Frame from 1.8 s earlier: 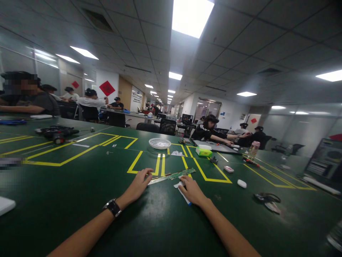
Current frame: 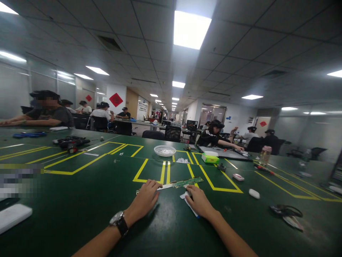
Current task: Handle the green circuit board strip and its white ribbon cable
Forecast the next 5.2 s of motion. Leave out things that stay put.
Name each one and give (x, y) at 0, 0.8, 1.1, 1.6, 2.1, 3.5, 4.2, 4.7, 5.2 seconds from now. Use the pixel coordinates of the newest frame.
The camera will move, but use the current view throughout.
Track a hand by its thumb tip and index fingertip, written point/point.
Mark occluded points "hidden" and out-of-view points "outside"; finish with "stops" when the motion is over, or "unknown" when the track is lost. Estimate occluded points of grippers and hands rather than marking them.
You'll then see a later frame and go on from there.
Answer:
green circuit board strip: (171, 186) (167, 190) (162, 206) (157, 206) (157, 208) (155, 226) (160, 212) (161, 207) (161, 208)
white ribbon cable: (190, 204) (190, 210) (192, 210) (190, 216) (183, 223) (183, 232) (180, 230) stops
left hand: (159, 192)/(164, 188) (159, 193)/(156, 195) (165, 193)/(164, 188) (165, 203)/(170, 188) (165, 197)/(167, 192) (173, 195)/(174, 198) (169, 190)/(171, 192) stops
right hand: (188, 195)/(186, 188) (185, 197)/(181, 195) (186, 196)/(186, 190) (183, 198)/(183, 196) (177, 195)/(179, 201) (174, 197)/(175, 204) stops

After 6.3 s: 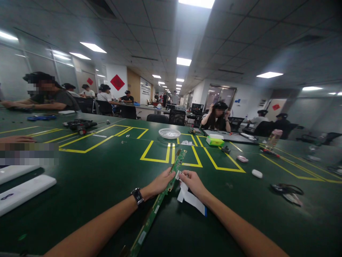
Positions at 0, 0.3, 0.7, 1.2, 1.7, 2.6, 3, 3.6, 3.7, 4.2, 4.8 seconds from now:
green circuit board strip: (162, 195) (166, 193) (169, 186) (170, 185) (176, 187) (177, 184) (175, 187) stops
white ribbon cable: (191, 198) (192, 199) (192, 197) (192, 197) (199, 186) (199, 183) (193, 186) (194, 187) (193, 187) (196, 183) (195, 184)
left hand: (177, 171)/(180, 172) (178, 175)/(181, 170) (178, 174)/(182, 170) (177, 169)/(181, 175) (163, 160)/(165, 165) (161, 165)/(163, 165) (163, 164)/(164, 166) (151, 149)/(160, 152) (152, 150)/(163, 152) (156, 153)/(169, 155) (162, 157)/(171, 160)
right hand: (178, 174)/(181, 180) (179, 175)/(181, 181) (180, 173)/(182, 180) (180, 173)/(181, 179) (193, 168)/(194, 172) (195, 170)/(194, 171) (188, 173)/(187, 175) (190, 173)/(188, 174) (190, 173)/(188, 174) (191, 171)/(191, 172) (191, 171)/(191, 172)

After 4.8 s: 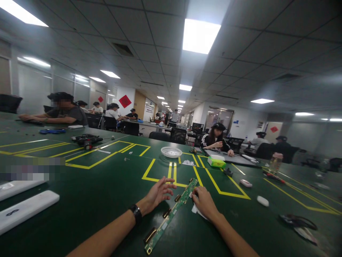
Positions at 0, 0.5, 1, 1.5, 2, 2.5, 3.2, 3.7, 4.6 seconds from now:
green circuit board strip: (174, 211) (172, 212) (175, 210) (175, 212) (169, 211) (167, 207) (165, 207) (166, 205) (162, 215)
white ribbon cable: (197, 210) (194, 212) (197, 208) (196, 209) (189, 220) (190, 217) (194, 222) (189, 225) (187, 225)
left hand: (165, 177)/(174, 181) (175, 196)/(178, 195) (171, 190)/(174, 189) (172, 192)/(174, 189) (174, 198)/(178, 193) (173, 205)/(174, 199) (175, 193)/(177, 191) (178, 188)/(178, 190) (177, 188)/(178, 189)
right hand: (194, 194)/(193, 196) (191, 196)/(190, 197) (195, 193)/(194, 194) (193, 194)/(191, 194) (183, 202)/(180, 202) (185, 205)/(186, 202) (182, 194)/(185, 204) (181, 198)/(181, 204) (180, 195)/(182, 204)

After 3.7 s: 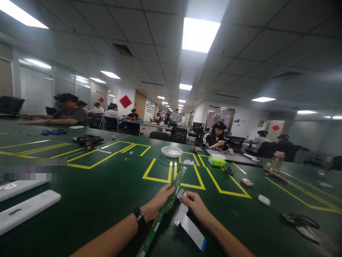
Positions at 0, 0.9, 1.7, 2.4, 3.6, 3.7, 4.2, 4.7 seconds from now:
green circuit board strip: (166, 205) (162, 214) (169, 210) (175, 210) (171, 209) (175, 204) (171, 210) (170, 209)
white ribbon cable: (189, 225) (187, 224) (195, 224) (196, 219) (195, 210) (199, 207) (193, 211) (190, 215)
left hand: (178, 187)/(178, 189) (177, 187)/(178, 188) (180, 193)/(184, 191) (173, 188)/(174, 188) (171, 188)/(174, 185) (172, 189)/(174, 185) (172, 191)/(175, 187) (172, 193)/(175, 189)
right hand: (181, 197)/(181, 203) (180, 195)/(182, 204) (183, 195)/(183, 205) (186, 195)/(188, 202) (193, 196)/(192, 195) (197, 194)/(196, 194) (191, 197)/(190, 197) (188, 199)/(186, 200)

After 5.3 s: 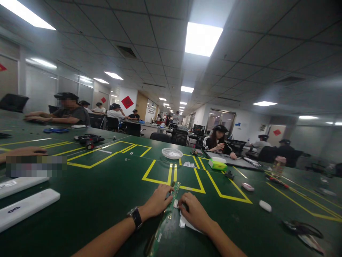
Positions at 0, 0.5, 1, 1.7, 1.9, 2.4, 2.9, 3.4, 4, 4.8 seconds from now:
green circuit board strip: (168, 214) (168, 212) (171, 213) (164, 210) (163, 209) (163, 207) (165, 210) (160, 216) (157, 224) (166, 211)
white ribbon cable: (186, 222) (192, 214) (194, 212) (193, 214) (191, 214) (183, 229) (187, 234) (188, 232) (184, 236) (189, 230)
left hand: (173, 196)/(175, 192) (173, 195)/(175, 191) (173, 196)/(175, 193) (172, 204)/(175, 198) (170, 205)/(176, 198) (174, 192)/(174, 187) (177, 190)/(177, 193) (178, 190)/(178, 188) (177, 190)/(178, 188) (178, 192)/(180, 189)
right hand: (182, 206)/(180, 206) (190, 200)/(188, 200) (192, 198)/(190, 199) (191, 199)/(189, 197) (190, 200)/(189, 199) (182, 198)/(184, 202) (179, 199)/(181, 206) stops

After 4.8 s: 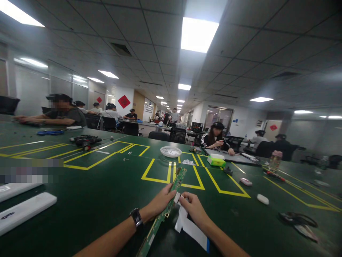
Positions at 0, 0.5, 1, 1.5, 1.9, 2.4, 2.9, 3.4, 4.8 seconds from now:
green circuit board strip: (166, 209) (167, 210) (168, 210) (173, 205) (177, 197) (171, 199) (166, 206) (169, 198) (170, 202)
white ribbon cable: (190, 226) (192, 229) (192, 229) (200, 210) (199, 207) (195, 209) (192, 213) (189, 215) (189, 222)
left hand: (178, 190)/(179, 187) (180, 194)/(181, 192) (177, 190)/(180, 196) (165, 181)/(166, 184) (163, 179)/(164, 181) (162, 178)/(164, 180) (163, 179)/(164, 182) (167, 188)/(168, 187) (173, 192)/(174, 187)
right hand: (178, 196)/(181, 204) (178, 197)/(181, 206) (180, 197)/(181, 205) (195, 190)/(195, 193) (196, 193)/(194, 193) (192, 195)/(189, 194) (190, 200)/(185, 197) (187, 203)/(181, 200) (182, 198)/(183, 200)

